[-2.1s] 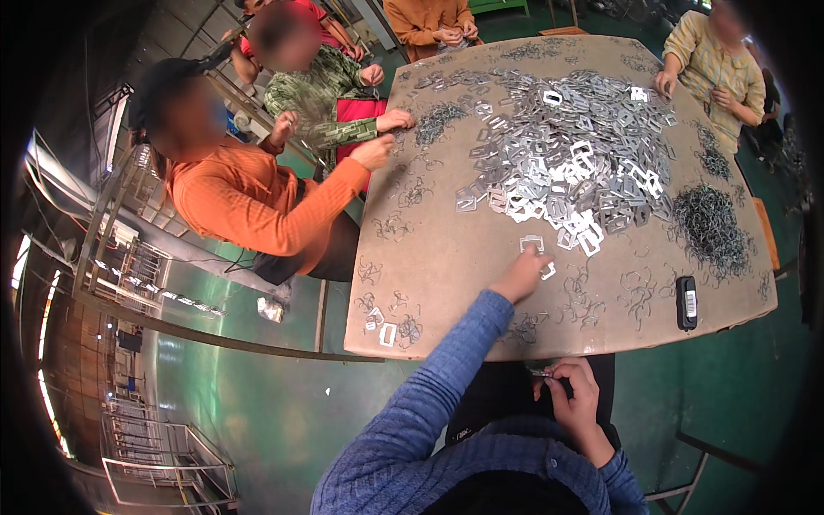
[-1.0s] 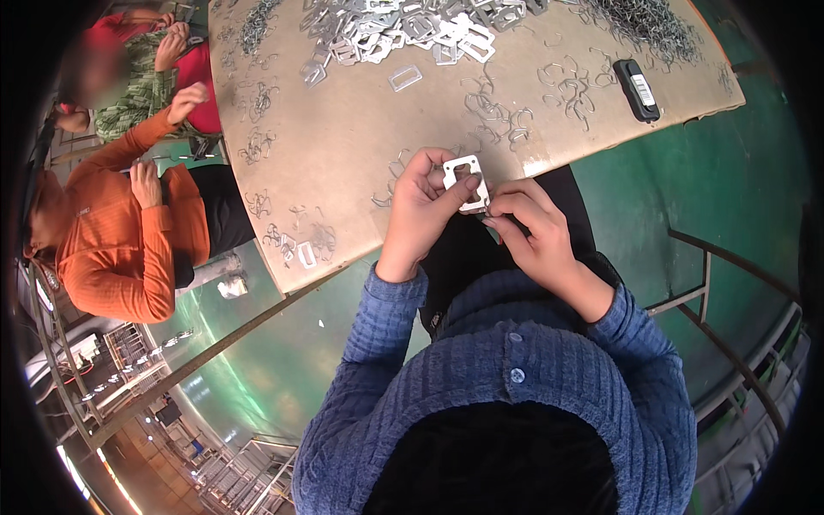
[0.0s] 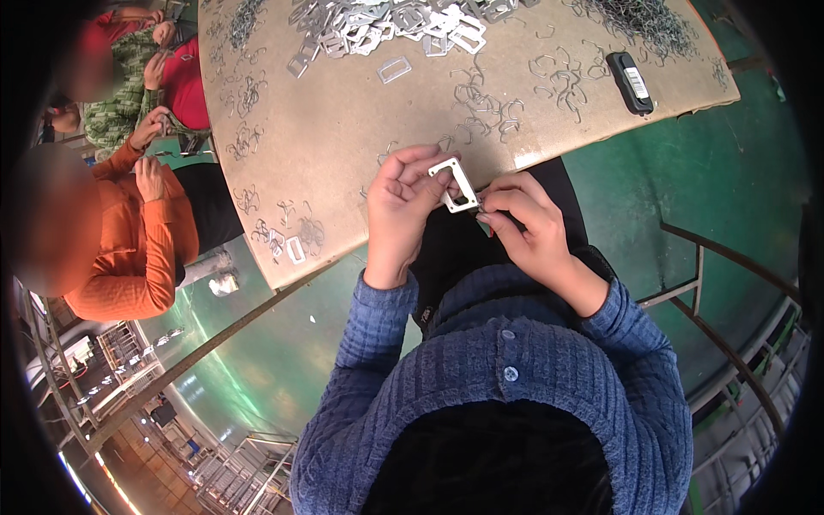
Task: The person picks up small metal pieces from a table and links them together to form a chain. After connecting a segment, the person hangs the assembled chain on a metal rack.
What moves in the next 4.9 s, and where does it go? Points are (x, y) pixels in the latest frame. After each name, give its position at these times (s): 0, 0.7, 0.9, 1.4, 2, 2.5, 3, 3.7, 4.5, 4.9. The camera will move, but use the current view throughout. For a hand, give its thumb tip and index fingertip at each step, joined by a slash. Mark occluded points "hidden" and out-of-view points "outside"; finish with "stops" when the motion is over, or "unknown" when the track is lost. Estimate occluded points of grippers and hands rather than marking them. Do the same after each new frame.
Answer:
long chain of metal plates: (484, 216) (477, 215) (467, 207) (472, 206) (481, 202) (491, 189) (471, 200) (492, 204) (497, 216) (492, 194)
rectangular metal plate: (453, 185) (448, 197) (452, 215) (466, 221) (468, 185) (478, 174) (465, 192) (488, 208) hidden hidden
rectangular metal plate: (393, 68) (393, 68) (393, 68) (393, 68) (393, 68) (393, 68) (393, 68) (424, 94) (475, 177) (461, 212)
curved wire hook: hidden hidden hidden (466, 87) (491, 121) (492, 146) (477, 182) (497, 193) hidden hidden
left hand: (444, 176)/(434, 148) (443, 195)/(440, 193) (450, 215)/(446, 212) (456, 224)/(455, 219) (465, 191)/(459, 184) (473, 185)/(471, 175) (476, 191)/(474, 183) (424, 106)/(420, 101) (481, 193)/(465, 175) (465, 219)/(439, 212)
right hand: (485, 214)/(488, 207) (482, 214)/(485, 208) (479, 222)/(483, 210) (470, 102)/(474, 100) (499, 116)/(492, 111) (492, 161)/(494, 156) (486, 183)/(486, 173) (498, 214)/(506, 204) (499, 212)/(502, 203) (516, 134)/(519, 124)

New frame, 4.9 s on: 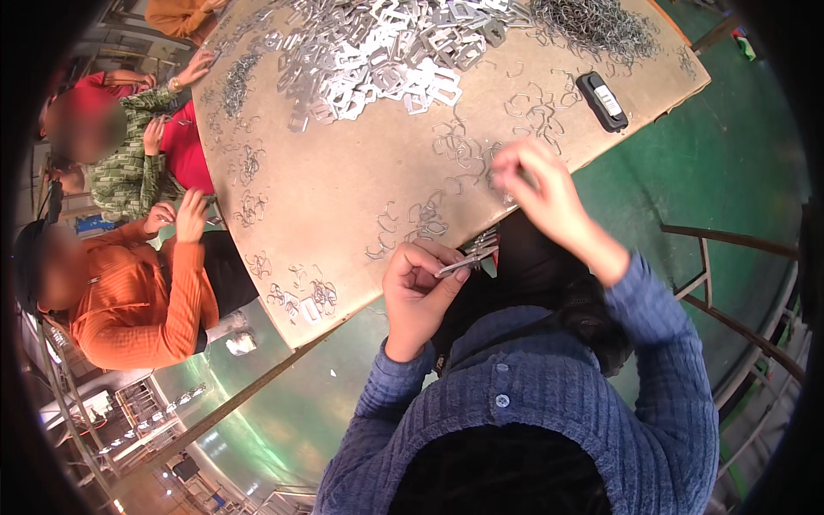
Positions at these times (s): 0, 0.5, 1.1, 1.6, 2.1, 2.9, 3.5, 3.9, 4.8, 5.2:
long chain of metal plates: (484, 243) (483, 248) (488, 241) (497, 232) (479, 225) (660, 163) (769, 315) (786, 380) outside outside
rectangular metal plate: (457, 265) (462, 259) (466, 262) (490, 231) (478, 237) hidden hidden hidden hidden hidden
curved wire hook: hidden hidden (489, 110) (519, 218) (481, 201) hidden hidden hidden hidden hidden
left hand: (463, 270)/(437, 267) (466, 268)/(441, 265) (469, 267)/(441, 264) (482, 241)/(459, 235) (483, 234)/(461, 233) (535, 294)/(533, 212) (429, 177)/(411, 145) (415, 146)/(389, 118) stops
right hand: (500, 181)/(502, 170) (471, 116)/(468, 107) (491, 117)/(490, 98) (525, 227)/(524, 212) (493, 224)/(498, 212) unknown

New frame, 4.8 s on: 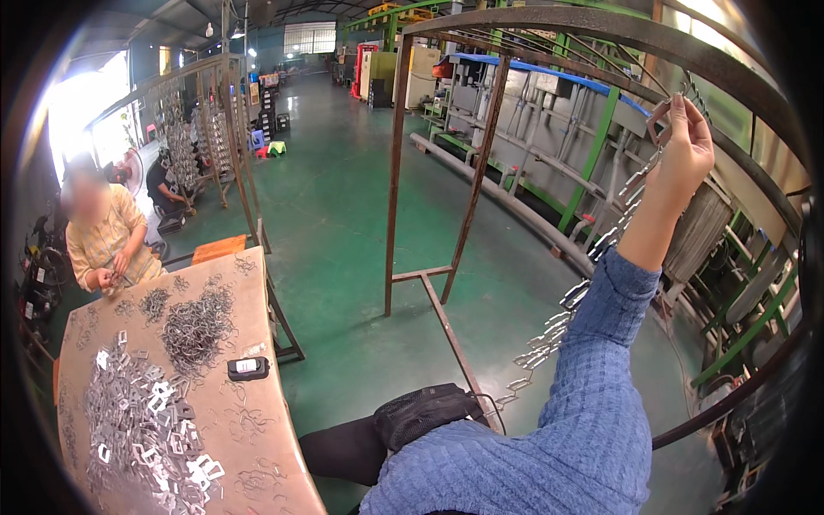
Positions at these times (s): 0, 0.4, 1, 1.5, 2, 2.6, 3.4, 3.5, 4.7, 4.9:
long chain of metal plates: (603, 245) (595, 272) (546, 322) (546, 322) (546, 322) (546, 322) hidden hidden hidden hidden
short chain of metal plates: hidden hidden hidden (516, 385) (492, 368) (487, 370) (440, 367) (414, 363) (330, 493) (329, 493)
right hand: (675, 95)/(674, 96) (684, 67)/(686, 67) (523, 237)/(536, 216) (522, 393)/(527, 383) (498, 368)/(498, 368) (499, 364)/(504, 361) (445, 362)/(447, 361) (421, 355)/(423, 355) (334, 488)/(329, 485) (333, 487)/(329, 486)

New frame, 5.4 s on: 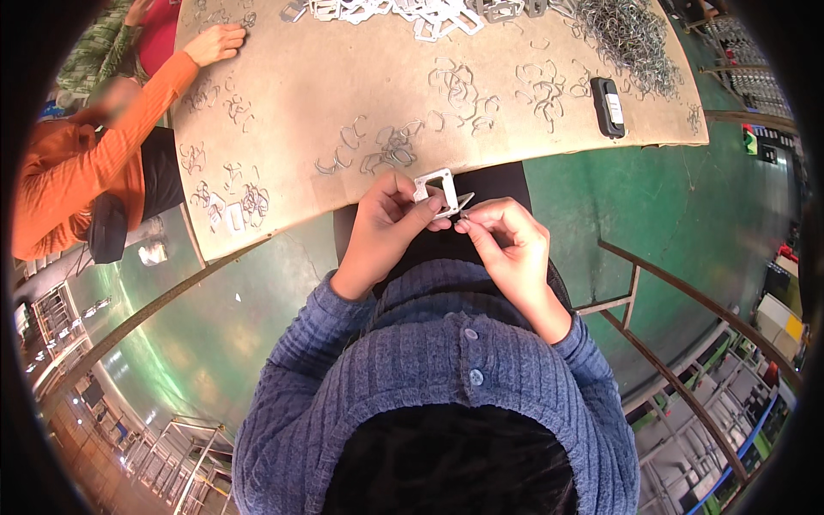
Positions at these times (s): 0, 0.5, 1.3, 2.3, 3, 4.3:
short chain of metal plates: (465, 206) (458, 207) (448, 221) (448, 206) (446, 195) (440, 210)
rectangular metal plate: (436, 193) (451, 207) (445, 217) (446, 204) (438, 195) hidden
curved wire hook: hidden hidden hidden (469, 66) (458, 184) hidden
left hand: (434, 201)/(417, 200) (445, 221)/(431, 214) (442, 229)/(428, 223) (437, 219)/(425, 213) (438, 211)/(425, 207) (403, 20)/outside
right hand: (470, 221)/(474, 217) (472, 222)/(483, 205) (356, 414)/(334, 422) (467, 70)/(468, 64) (451, 200)/(456, 195) (453, 215)/(463, 208)

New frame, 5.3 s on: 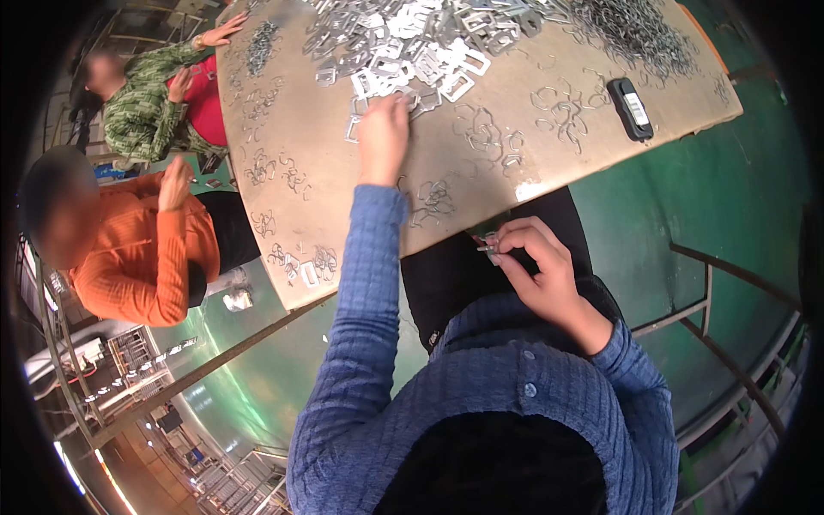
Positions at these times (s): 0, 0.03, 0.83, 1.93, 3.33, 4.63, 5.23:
rectangular metal plate: (404, 100) (406, 106) (477, 223) (490, 237) (479, 239) hidden hidden
rectangular metal plate: hidden hidden (384, 150) (384, 150) (438, 195) (466, 253) (475, 250)
left hand: (411, 110)/(405, 96) (406, 113)/(401, 101) (473, 236)/(465, 228) (485, 252)/(479, 246) (440, 198)/(439, 182) (470, 257)/(457, 252) (483, 256)/(469, 251)
right hand: (499, 254)/(505, 246) (499, 254)/(506, 245) (503, 250)/(503, 241) (522, 178)/(520, 169) (490, 246)/(488, 238) (523, 136)/(518, 127) (532, 138)/(528, 129)

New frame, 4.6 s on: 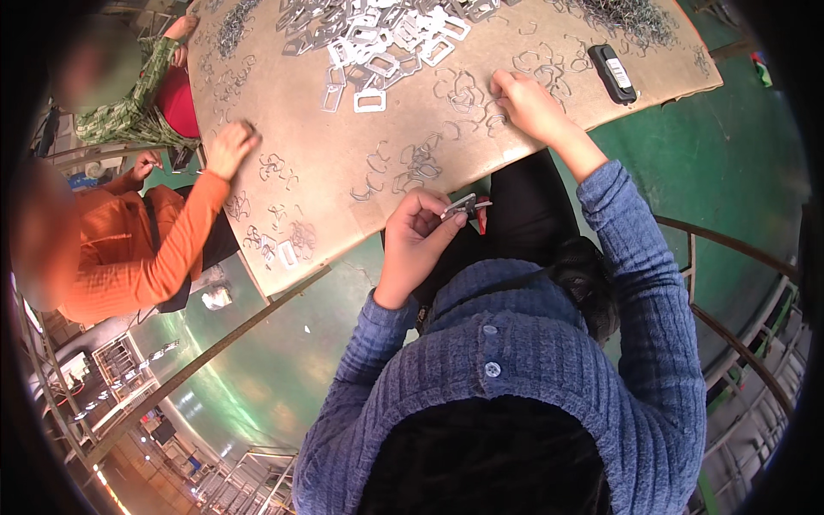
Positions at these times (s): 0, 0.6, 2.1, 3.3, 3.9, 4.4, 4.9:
short chain of metal plates: (476, 206) (482, 203) (469, 206) (470, 213) (471, 211) (464, 214) (438, 207)
rectangular metal plate: (369, 100) (369, 100) (372, 98) (448, 181) (445, 178) (450, 213) (428, 216)
left hand: (459, 217)/(445, 213) (474, 215)/(458, 210) (385, 101)/(364, 80) (431, 173)/(429, 180) (425, 179)/(427, 166) (445, 224)/(442, 211) (431, 226)/(427, 214)
right hand: (505, 99)/(499, 91) (515, 98)/(511, 89) (479, 214)/(484, 206) (479, 216)/(483, 206) (477, 212)/(482, 204) (477, 227)/(471, 202) (447, 181)/(434, 147)

